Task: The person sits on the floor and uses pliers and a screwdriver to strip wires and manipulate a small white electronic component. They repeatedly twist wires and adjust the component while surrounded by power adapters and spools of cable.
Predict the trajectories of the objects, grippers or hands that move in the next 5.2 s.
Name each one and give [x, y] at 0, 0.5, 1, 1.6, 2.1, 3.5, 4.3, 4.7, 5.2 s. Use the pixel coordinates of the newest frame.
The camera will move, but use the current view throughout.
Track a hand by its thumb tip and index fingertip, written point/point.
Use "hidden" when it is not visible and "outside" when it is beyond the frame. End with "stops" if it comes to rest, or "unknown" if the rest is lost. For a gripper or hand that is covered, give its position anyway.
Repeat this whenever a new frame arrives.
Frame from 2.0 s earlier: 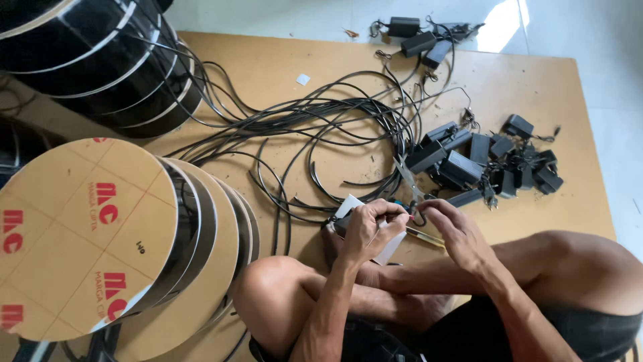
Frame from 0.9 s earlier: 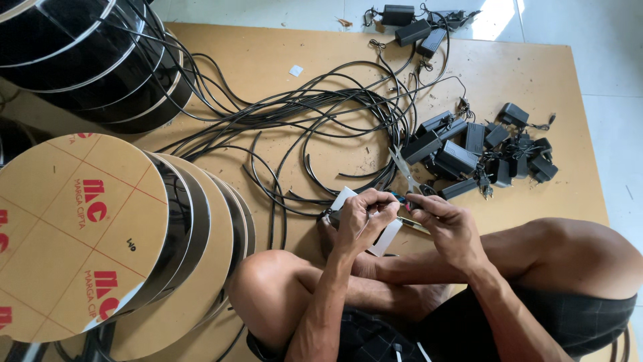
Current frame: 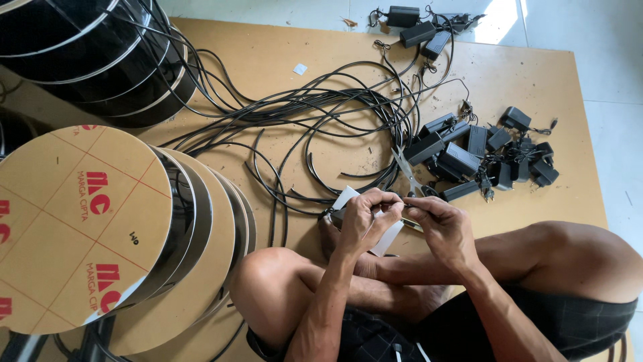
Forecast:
thin black wire with stripped ends: [403, 204] [407, 206] [405, 209] [415, 197] [416, 197] [406, 181] [406, 178] [401, 178] [391, 182]
left hand: [403, 207]/[403, 204] [408, 208]/[410, 206] [414, 223]/[413, 193] [412, 199]/[414, 198] [418, 202]/[421, 201] [413, 195]/[402, 172] [415, 197]/[400, 172] [414, 199]/[401, 172] [393, 181]/[391, 177]
right hand: [406, 210]/[401, 202] [414, 210]/[408, 206] [410, 218]/[405, 217] [432, 200]/[424, 196] [423, 201]/[423, 200] [406, 181]/[404, 181] [404, 182]/[405, 170] [400, 183]/[403, 173] [384, 195]/[382, 183]

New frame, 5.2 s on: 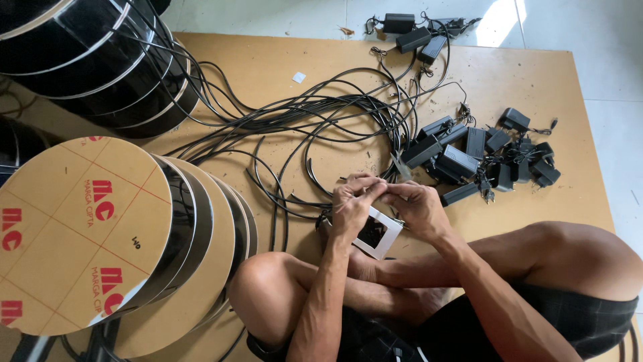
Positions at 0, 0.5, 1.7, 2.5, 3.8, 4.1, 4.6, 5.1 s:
thin black wire with stripped ends: [386, 186] [381, 182] [383, 187] [392, 190] [394, 198] [392, 196] [391, 200] [391, 201]
left hand: [387, 186]/[385, 181] [384, 183]/[381, 179] [383, 188]/[383, 189] [397, 194]/[398, 194] [393, 205]/[394, 192] [390, 198]/[392, 197] stops
right hand: [380, 200]/[378, 187] [379, 190]/[378, 175] [415, 172]/[408, 172] [407, 182]/[397, 179] [399, 205]/[398, 192] [395, 200]/[403, 185] [395, 203]/[396, 201] [400, 203]/[397, 204]

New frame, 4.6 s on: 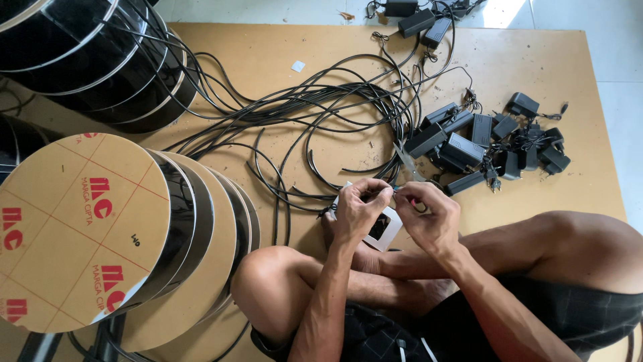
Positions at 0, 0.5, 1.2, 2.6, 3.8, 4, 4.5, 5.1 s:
thin black wire with stripped ends: [393, 192] [393, 194] [382, 195] [382, 185] [378, 188] [378, 187] [384, 185] [388, 183]
left hand: [391, 190]/[391, 189] [393, 193]/[393, 193] [383, 198]/[384, 199] [379, 187]/[382, 187] [361, 187]/[360, 181] [363, 180]/[365, 178] [374, 183]/[379, 182] [382, 187]/[384, 183]
right hand: [397, 196]/[397, 193] [402, 195]/[398, 196] [450, 173]/[454, 171] [414, 192]/[404, 180] [389, 187]/[391, 179] [387, 185]/[391, 182] [393, 181]/[388, 181] [395, 182]/[388, 182]

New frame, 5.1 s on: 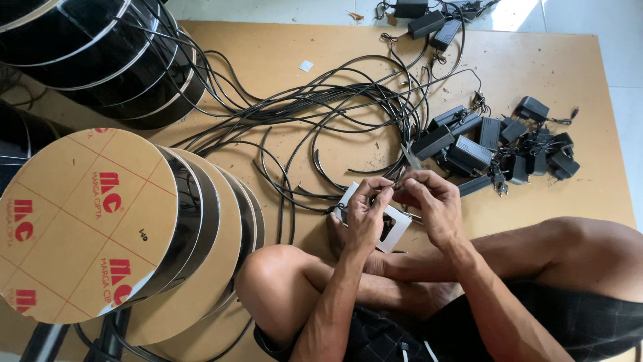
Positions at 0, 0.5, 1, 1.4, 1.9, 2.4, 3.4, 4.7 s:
thin black wire with stripped ends: [397, 184] [397, 187] [397, 189] [399, 189] [404, 189] [400, 191] [399, 193] [404, 198]
left hand: [390, 187]/[393, 183] [393, 189]/[392, 187] [396, 192]/[397, 190] [397, 193]/[398, 191] [404, 193]/[404, 189] [397, 191]/[397, 190] [398, 196]/[398, 195] [398, 199]/[400, 198]
right hand: [404, 183]/[397, 182] [402, 188]/[398, 183] [400, 192]/[397, 187] [401, 192]/[398, 189] [407, 187]/[404, 185] [404, 196]/[403, 186] [403, 198]/[410, 182] [411, 193]/[409, 216]

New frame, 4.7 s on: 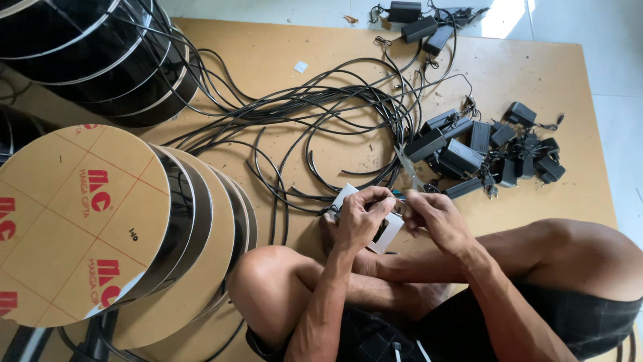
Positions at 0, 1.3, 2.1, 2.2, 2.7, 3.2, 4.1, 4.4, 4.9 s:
left hand: [393, 200]/[394, 200] [394, 203]/[396, 202] [397, 203]/[398, 203] [395, 202]/[398, 203] [396, 203]/[398, 203] [399, 205]/[402, 204] [400, 210]/[404, 209] [406, 215]/[408, 213] [409, 215]/[409, 209]
right hand: [405, 194]/[403, 217] [408, 205]/[401, 201] [407, 205]/[400, 202] [405, 207]/[400, 202] [403, 214]/[409, 198] [408, 205]/[408, 212] [419, 215]/[402, 209] [409, 203]/[398, 206] [410, 200]/[406, 202]

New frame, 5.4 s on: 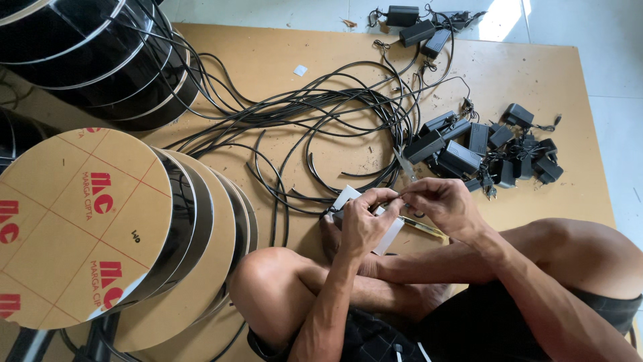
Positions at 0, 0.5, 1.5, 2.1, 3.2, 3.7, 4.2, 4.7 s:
thin black wire with stripped ends: [400, 196] [398, 195] [391, 188] [389, 190] [385, 191] [396, 199] [401, 199] [394, 199]
left hand: [403, 203]/[400, 199] [395, 200]/[396, 198] [392, 195]/[390, 188] [387, 191]/[389, 191] [385, 195]/[388, 195] [393, 202]/[397, 199] [399, 205]/[400, 205] [392, 202]/[395, 201]
right hand: [404, 200]/[401, 197] [401, 199]/[398, 191] [395, 193]/[393, 184] [398, 196]/[396, 189] [392, 194]/[388, 197] [400, 205]/[399, 205] [408, 202]/[405, 194] [410, 210]/[398, 205]

